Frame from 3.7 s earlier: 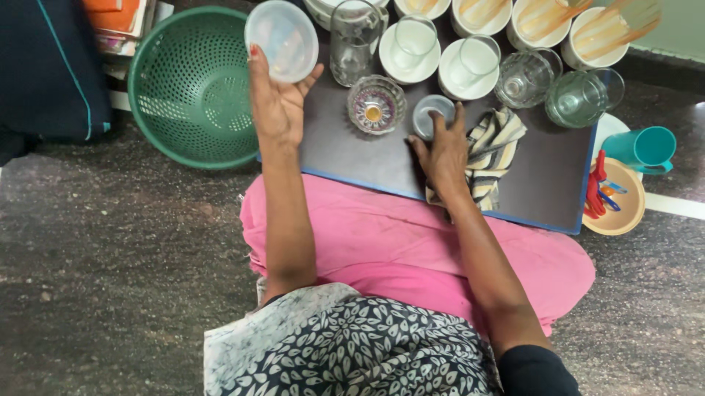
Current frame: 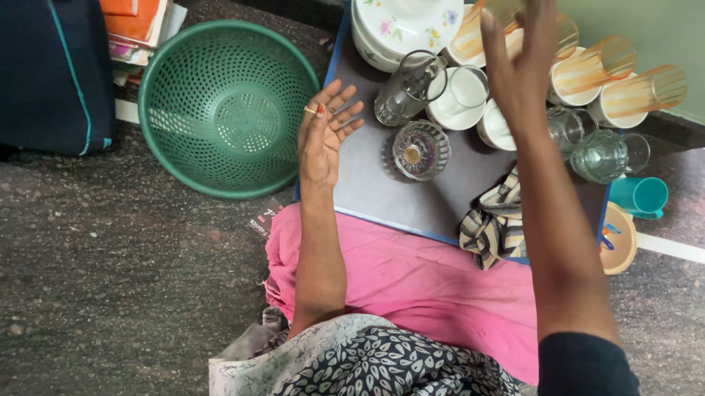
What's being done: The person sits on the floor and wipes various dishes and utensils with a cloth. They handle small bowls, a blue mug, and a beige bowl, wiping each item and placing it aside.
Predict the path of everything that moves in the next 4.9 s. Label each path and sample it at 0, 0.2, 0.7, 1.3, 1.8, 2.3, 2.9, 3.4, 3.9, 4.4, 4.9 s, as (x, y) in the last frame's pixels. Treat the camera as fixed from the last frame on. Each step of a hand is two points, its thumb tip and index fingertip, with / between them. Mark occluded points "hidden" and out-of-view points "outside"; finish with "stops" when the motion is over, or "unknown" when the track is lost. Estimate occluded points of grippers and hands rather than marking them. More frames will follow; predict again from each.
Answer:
striped cloth: (492, 223) (492, 223) (505, 220) (517, 217) (511, 231) (542, 238) stops
blue plastic mug: (638, 196) (638, 196) (638, 196) (638, 196) (638, 196) (638, 196) (638, 196) (638, 196) (638, 196) (638, 196) (630, 223)
beige bowl: (615, 239) (615, 239) (615, 239) (615, 239) (615, 239) (615, 239) (573, 251) (587, 269) (597, 257) (586, 250) (596, 260)
bunch of colorful plastic spoons: (607, 234) (607, 234) (607, 234) (607, 234) (607, 234) (607, 234) (565, 245) (580, 264) (589, 255) (572, 245) (586, 256)
left hand: (319, 107)/(335, 84) (321, 109)/(333, 91) (429, 172)/(429, 164) (495, 244)/(494, 208) (485, 238)/(491, 202) (486, 239)/(495, 209) unknown

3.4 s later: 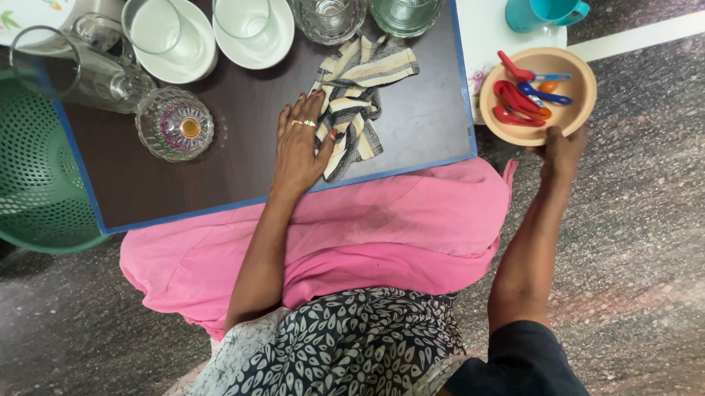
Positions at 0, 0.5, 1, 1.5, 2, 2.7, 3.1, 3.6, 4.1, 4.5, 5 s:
striped cloth: (355, 105) (355, 105) (355, 105) (355, 105) (355, 105) (355, 105) (360, 112) (286, 171) (337, 148) (363, 196) (351, 196)
blue plastic mug: (543, 12) (543, 12) (543, 12) (548, 2) outside (294, 228) (196, 182) (214, 168) (213, 201) (275, 244) (207, 204)
beige bowl: (538, 97) (523, 78) (508, 76) (507, 87) stops
bunch of colorful plastic spoons: (527, 95) (512, 81) (488, 78) (491, 88) stops
left hand: (333, 133)/(318, 92) (332, 132)/(319, 93) (334, 134)/(319, 93) (334, 135)/(319, 93) (339, 137)/(320, 96) (297, 225)/(292, 209) (231, 181)/(234, 158) (258, 169)/(264, 160) (259, 187)/(263, 167) (295, 166)/(302, 179) (239, 191)/(233, 113)
right hand: (552, 129)/(560, 112) (543, 108)/(566, 82) (539, 89)/(559, 76) (535, 19)/(545, 6) (666, 11)/outside (326, 155)/(315, 125) (350, 144)/(354, 118) (280, 208)/(249, 174) (344, 143)/(343, 103) (344, 159)/(339, 156) (340, 150)/(333, 140)

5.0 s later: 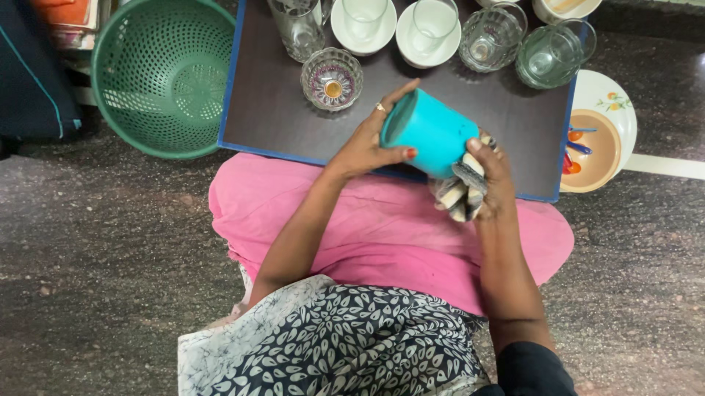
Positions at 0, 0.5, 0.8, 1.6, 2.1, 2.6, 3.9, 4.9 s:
striped cloth: (463, 187) (417, 208) (436, 216) (454, 183) (429, 184) (490, 143) (499, 160) (501, 149)
blue plastic mug: (430, 134) (431, 154) (443, 155) (465, 114) (450, 111) (443, 154) (459, 148) (444, 151)
left hand: (404, 146)/(409, 89) (427, 135)/(433, 116) (429, 144)/(447, 103) (452, 106)/(466, 56) (434, 86)/(431, 47) (444, 168)/(450, 85) (456, 194)/(466, 97) (441, 187)/(433, 107)
right hand: (477, 146)/(464, 139) (422, 175)/(419, 160) (446, 162)/(438, 149) (439, 127)/(446, 107) (463, 158)/(454, 141) (502, 141)/(514, 110) (504, 147)/(517, 130) (506, 149)/(522, 119)

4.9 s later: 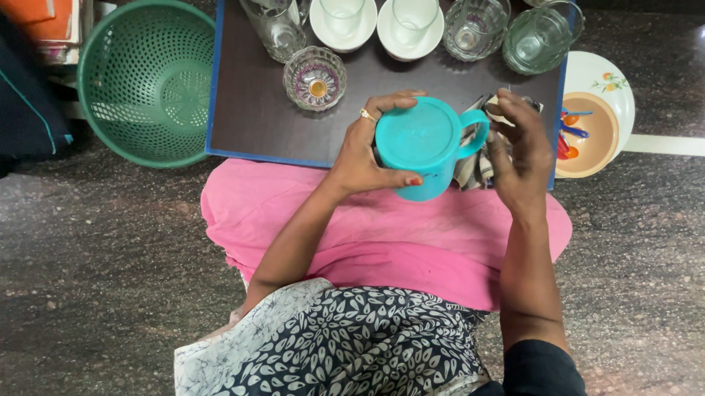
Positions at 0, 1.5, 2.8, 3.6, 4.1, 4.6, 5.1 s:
striped cloth: (490, 148) (490, 148) (490, 148) (484, 144) (459, 152) (475, 151) (475, 151)
blue plastic mug: (422, 145) (217, 35) (227, 35) (237, 40) stops
beige bowl: (584, 134) (584, 134) (584, 134) (584, 134) (584, 134) (599, 135) (607, 127)
bunch of colorful plastic spoons: (569, 133) (569, 133) (569, 133) (569, 133) (569, 133) (580, 131) (586, 126)
left hand: (422, 182)/(408, 101) (254, 49)/(175, 34) (266, 56)/(189, 33) (255, 90)/(200, 72) (463, 149)/(472, 116) (458, 145)/(460, 136) (461, 147)/(462, 134)
right hand: (488, 138)/(502, 108) (346, 151)/(342, 129) (366, 161)/(363, 143) (505, 137)/(539, 109) (478, 142)/(483, 116) (621, 151)/(633, 149) (621, 156)/(647, 141)

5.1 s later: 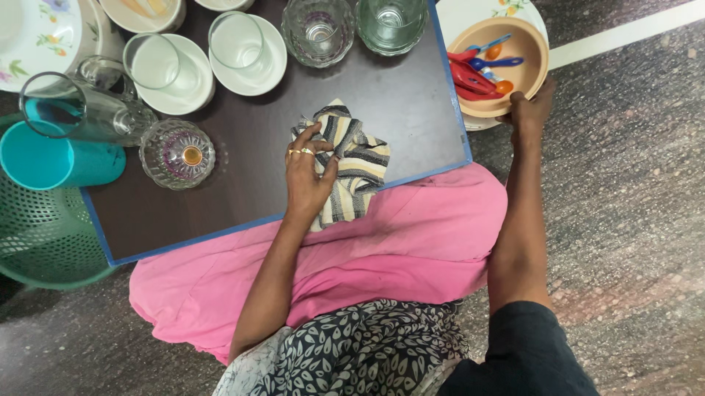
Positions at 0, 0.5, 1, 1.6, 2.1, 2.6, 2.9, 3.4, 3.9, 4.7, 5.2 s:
striped cloth: (347, 163) (347, 163) (347, 163) (347, 163) (336, 172) (259, 171) (257, 143) (271, 147) (266, 171) (317, 216) (283, 161)
beige bowl: (498, 67) (517, 52) (596, 34) (320, 137) (238, 143) (273, 140) (263, 155) (254, 148) (242, 135) (271, 200) (257, 188)
left hand: (334, 159)/(328, 148) (334, 158)/(328, 148) (332, 154)/(325, 141) (287, 182)/(286, 157) (176, 200)/(197, 166) (204, 204)/(204, 154) (193, 215)/(188, 151) (190, 212)/(181, 143) (203, 218)/(154, 146) (215, 202)/(168, 155) (203, 202)/(237, 196)
right hand: (516, 96)/(537, 71) (537, 82)/(565, 48) (609, 67)/(644, 40) (382, 124)/(375, 96) (352, 171)/(345, 155) (275, 213)/(248, 182) (262, 170)/(239, 152) (265, 187)/(251, 157) (272, 210)/(254, 198) (312, 218)/(314, 193) (300, 201)/(283, 168)

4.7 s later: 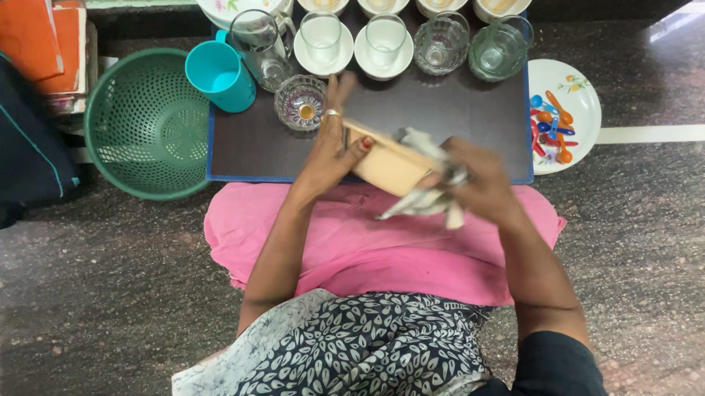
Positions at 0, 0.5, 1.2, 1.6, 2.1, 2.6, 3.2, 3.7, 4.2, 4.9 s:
striped cloth: (432, 181) (433, 125) (454, 119) (467, 145) (409, 129) (469, 152) (480, 145) (467, 128) (458, 131) (450, 184)
beige bowl: (391, 163) (389, 147) (402, 109) (393, 101) (410, 92) (412, 134) (413, 156) (412, 146) (399, 130) (398, 182)
left hand: (371, 141)/(344, 98) (368, 136)/(383, 144) (345, 124)/(361, 140) (314, 101)/(348, 82) (355, 118)/(377, 119) (347, 140)/(368, 150) (386, 181)/(384, 161) (389, 157)/(397, 149) (375, 159)/(382, 129) (366, 175)/(373, 166)
right hand: (431, 179)/(439, 161) (435, 159)/(437, 127) (464, 107)/(470, 71) (425, 172)/(450, 148) (386, 165)/(385, 151) (473, 109)/(473, 80) (464, 128)/(481, 98) (466, 131)/(474, 100) (444, 129)/(460, 101) (453, 199)/(440, 168)

